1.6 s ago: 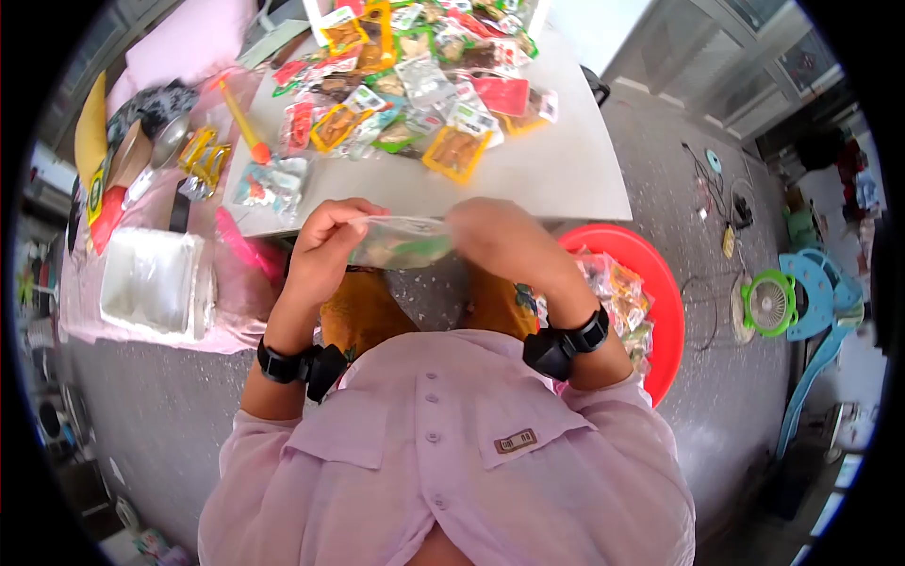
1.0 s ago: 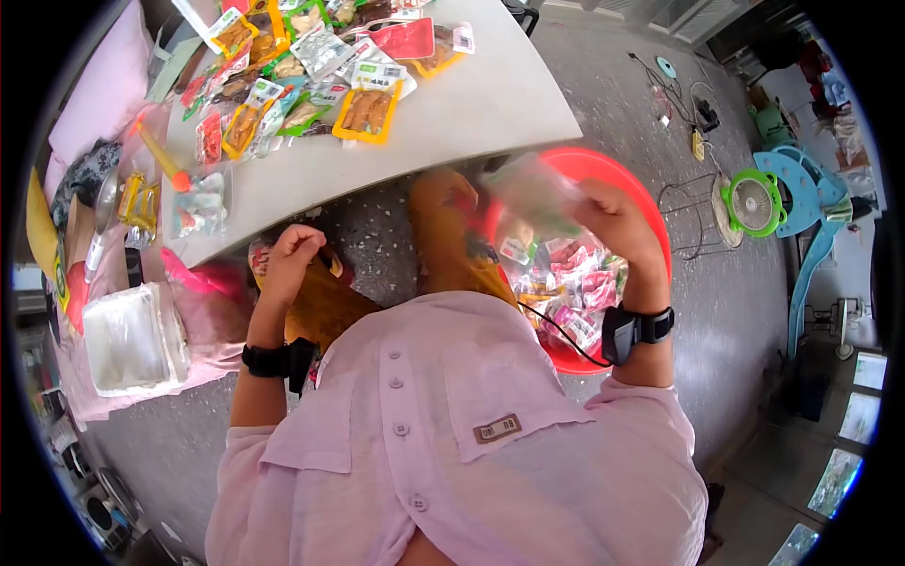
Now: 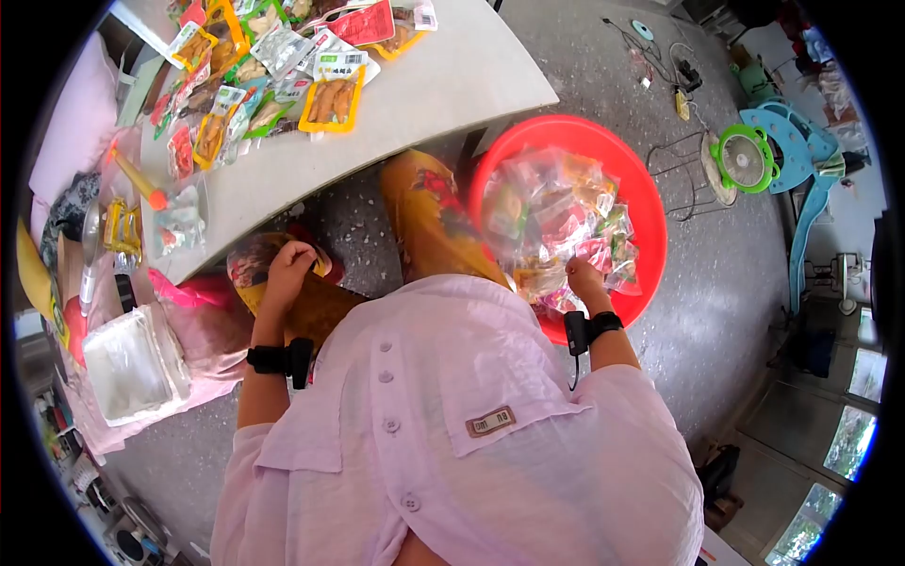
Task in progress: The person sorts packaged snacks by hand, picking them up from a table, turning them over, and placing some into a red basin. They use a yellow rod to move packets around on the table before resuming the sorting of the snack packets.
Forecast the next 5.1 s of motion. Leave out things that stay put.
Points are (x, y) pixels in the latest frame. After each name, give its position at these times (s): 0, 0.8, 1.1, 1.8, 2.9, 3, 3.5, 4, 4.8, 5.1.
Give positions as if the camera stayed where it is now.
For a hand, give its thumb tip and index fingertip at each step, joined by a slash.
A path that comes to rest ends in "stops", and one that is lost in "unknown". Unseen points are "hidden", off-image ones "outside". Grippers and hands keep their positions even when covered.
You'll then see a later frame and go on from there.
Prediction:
clear plastic zip bag: hidden hidden hidden hidden (187, 238) (203, 216) (225, 202) (236, 188) (247, 179) (245, 178)
yellow snack packet with white top: (332, 98) (332, 98) (332, 98) (332, 98) (332, 98) (332, 98) (332, 98) (338, 100) (348, 134) (354, 134)
left hand: (310, 254)/(313, 253) (307, 256)/(310, 253) (239, 273)/(239, 271) (150, 366)/(144, 369) (229, 243)/(235, 250) (256, 220)/(261, 230) (279, 206)/(270, 198) (292, 177)/(285, 166) (304, 170)/(295, 172) (306, 171)/(293, 173)
right hand: (572, 271)/(569, 269) (592, 290)/(596, 288) (561, 213)/(561, 208) (413, 172)/(414, 170) (272, 206)/(276, 204) (259, 206)/(263, 207) (281, 195)/(284, 198) (334, 68)/(340, 49) (370, 114)/(370, 109) (380, 119)/(374, 108)

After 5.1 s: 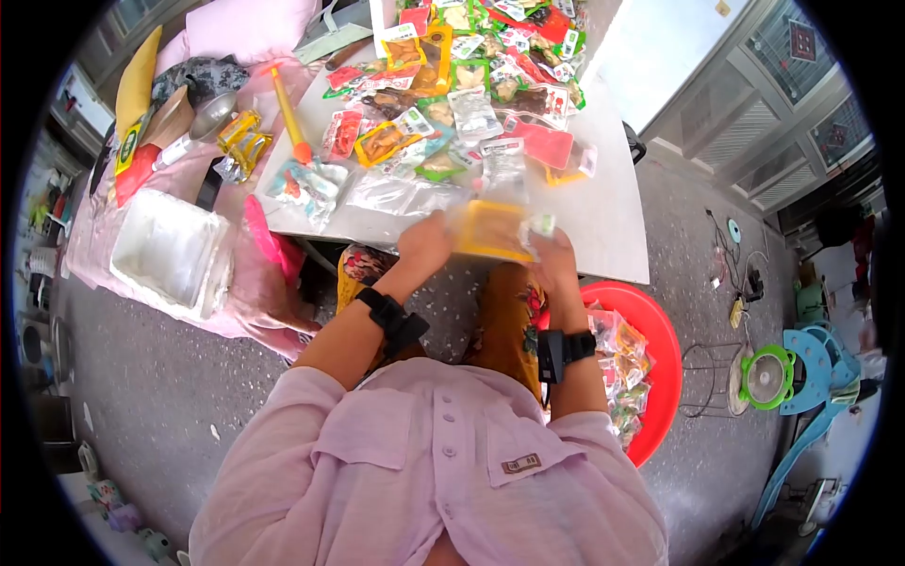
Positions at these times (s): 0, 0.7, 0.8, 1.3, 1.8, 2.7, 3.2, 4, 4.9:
clear plastic zip bag: (400, 202) (396, 222) stops
yellow snack packet with white top: (502, 231) (475, 228) (452, 227) (415, 215) stops
yellow snack packet with white top: (571, 168) (571, 168) (571, 168) (571, 168) (575, 162) (561, 222) (543, 203) (502, 268) (490, 243)
left hand: (451, 233)/(439, 226) (455, 245)/(452, 239) (454, 245)/(451, 241) (446, 244)/(443, 240) (445, 242)/(442, 241) (444, 241)/(441, 239) (464, 241)/(455, 220) (480, 270)/(492, 253) (437, 241)/(434, 239)
right hand: (531, 234)/(530, 223) (498, 236)/(497, 225) (479, 240)/(477, 232) (464, 230)/(458, 234) (550, 181)/(565, 174) (601, 224)/(595, 223) (568, 193)/(569, 194) (532, 266)/(528, 253) (517, 250)/(510, 239)

